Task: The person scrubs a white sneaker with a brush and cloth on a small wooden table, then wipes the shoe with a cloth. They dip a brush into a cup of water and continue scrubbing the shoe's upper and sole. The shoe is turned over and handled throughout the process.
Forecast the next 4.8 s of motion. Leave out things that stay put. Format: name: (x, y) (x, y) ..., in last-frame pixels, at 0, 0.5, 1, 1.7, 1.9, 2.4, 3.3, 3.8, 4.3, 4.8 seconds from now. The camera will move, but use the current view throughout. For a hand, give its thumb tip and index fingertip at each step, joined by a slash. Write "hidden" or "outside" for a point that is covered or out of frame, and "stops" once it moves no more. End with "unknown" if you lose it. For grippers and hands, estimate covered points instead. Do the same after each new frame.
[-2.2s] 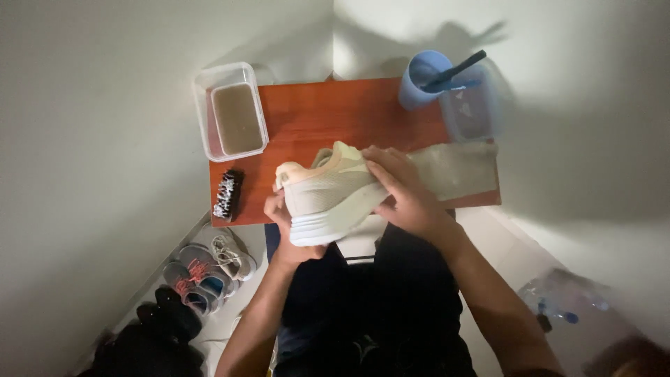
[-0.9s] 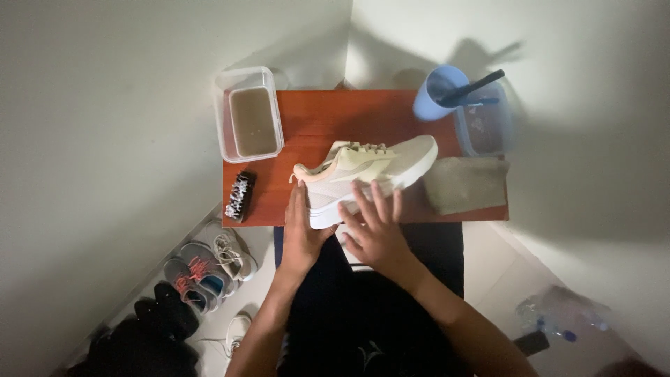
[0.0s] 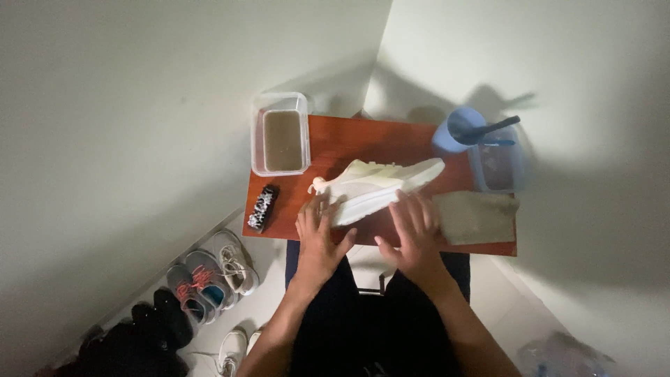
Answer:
black scrub brush with black and white bristles: (263, 207) (263, 207) (263, 218) (262, 205) (262, 182) (274, 141) (284, 138) stops
left hand: (359, 231)/(339, 205) (335, 236)/(321, 218) (282, 230)/(240, 214) (268, 222)/(240, 206) (277, 202)/(242, 192) (280, 164)/(257, 141) (323, 164)/(312, 146) (428, 177)/(431, 154) (461, 160)/(466, 141) (454, 161)/(456, 147)
right hand: (378, 241)/(387, 206) (367, 236)/(372, 207) (282, 222)/(257, 192) (276, 201)/(265, 155) (267, 195)/(267, 147) (288, 137)/(263, 130) (320, 143)/(311, 127) (519, 129)/(526, 119) (511, 119)/(520, 113) (499, 134)/(501, 130)

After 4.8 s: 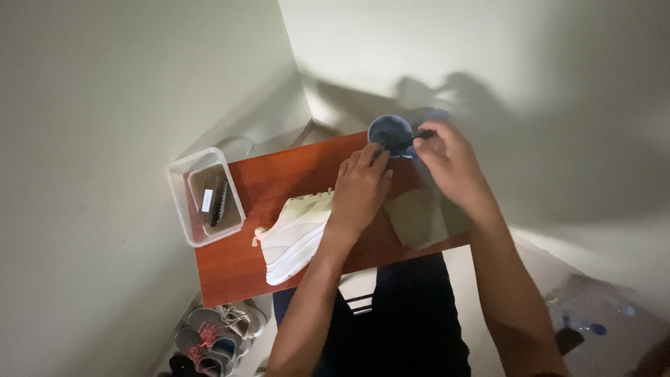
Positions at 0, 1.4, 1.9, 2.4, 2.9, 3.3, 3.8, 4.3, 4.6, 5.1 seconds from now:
black toothbrush: (410, 137) (425, 157) (414, 168) (428, 154) (431, 159) (432, 169) (456, 164) (446, 159) (463, 153) (471, 185)
left hand: (389, 170)/(388, 155) (395, 179)/(389, 158) (394, 177)/(390, 158) (394, 175)/(389, 156) (393, 176)/(388, 156) (394, 176)/(387, 155) (393, 176)/(389, 156) (394, 175)/(389, 154) (394, 175)/(389, 153) (346, 198)/(334, 163)
right hand: (417, 137)/(424, 127) (442, 191)/(440, 175) (429, 185)/(427, 178) (438, 199)/(435, 165) (447, 204)/(445, 171) (435, 188)/(439, 174) (464, 183)/(467, 176) (456, 174)/(456, 172) (476, 170)/(474, 163) (472, 205)/(462, 187)

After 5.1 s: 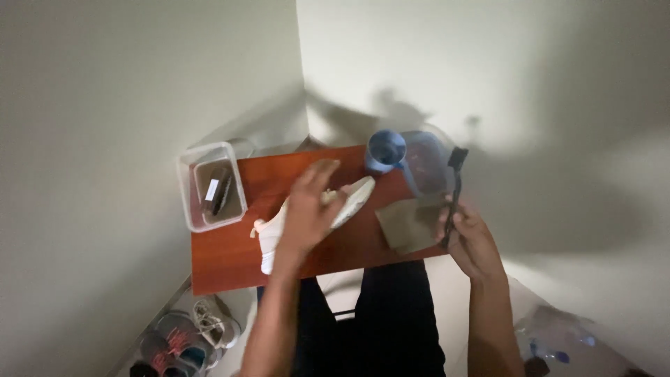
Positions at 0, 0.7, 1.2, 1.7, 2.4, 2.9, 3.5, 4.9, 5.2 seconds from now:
white and cream sneaker: (312, 220) (328, 230) (332, 239) (334, 238) (329, 236) stops
black toothbrush: (453, 197) (349, 257) (340, 270) (328, 282) (323, 278) (343, 256) (336, 273) (339, 264) (343, 264)
left hand: (347, 193)/(340, 162) (324, 279)/(291, 253) (330, 281)/(301, 263) (329, 280)/(302, 250) stops
right hand: (454, 213)/(445, 198) (351, 258)/(364, 264) (336, 277)/(360, 261) (319, 287)/(337, 270) (318, 281)/(332, 265) (337, 264)/(353, 260) (325, 279)/(340, 276) (337, 267)/(350, 269) (343, 266)/(354, 273)

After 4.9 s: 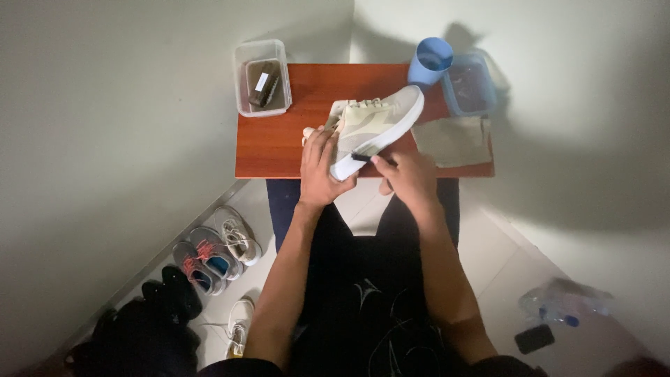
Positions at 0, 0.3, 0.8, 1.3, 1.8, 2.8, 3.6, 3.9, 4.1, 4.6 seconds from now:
black toothbrush: (375, 160) (379, 160) (367, 173) (373, 165) (377, 159) (379, 157) (373, 166) (378, 158) (366, 168) (375, 156)
right hand: (374, 159)/(384, 170) (380, 158)/(388, 172) (364, 170)/(378, 178) (370, 164)/(389, 172) (373, 157)/(389, 168) (383, 150)/(396, 169) (369, 163)/(386, 180) (378, 154)/(395, 173) (361, 164)/(380, 179) (381, 152)/(391, 168)

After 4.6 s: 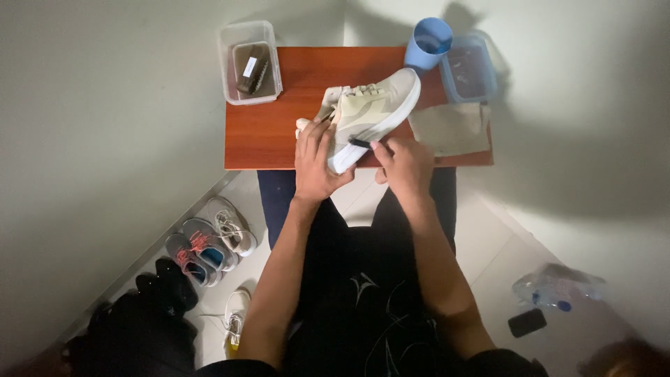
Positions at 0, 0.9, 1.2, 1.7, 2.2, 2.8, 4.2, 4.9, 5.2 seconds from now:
black toothbrush: (372, 146) (357, 168) (356, 168) (371, 154) (374, 147) (358, 163) (366, 151) (358, 160) (364, 154)
right hand: (377, 142)/(388, 158) (357, 164)/(374, 170) (352, 165)/(374, 173) (370, 151)/(386, 168) (378, 148)/(391, 161) (356, 162)/(372, 168) (365, 149)/(380, 158) (355, 157)/(372, 170) (366, 152)/(383, 166)

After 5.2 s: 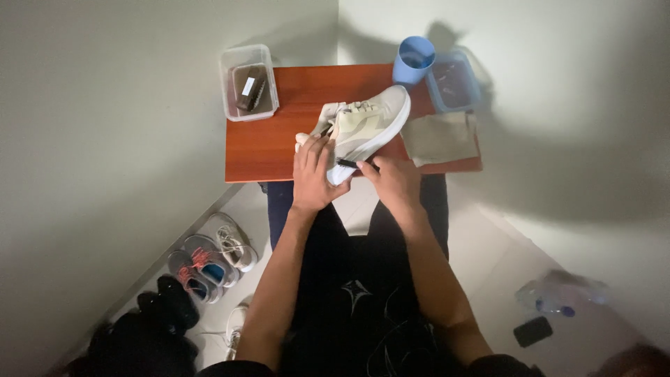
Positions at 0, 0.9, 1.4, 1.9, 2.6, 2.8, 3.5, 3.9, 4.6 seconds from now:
right hand: (360, 164)/(377, 176) (361, 161)/(377, 175) (352, 173)/(364, 182) (358, 171)/(377, 186) (354, 169)/(370, 182) (353, 171)/(372, 186) (357, 165)/(373, 180) (351, 171)/(367, 185) (352, 172)/(366, 184)

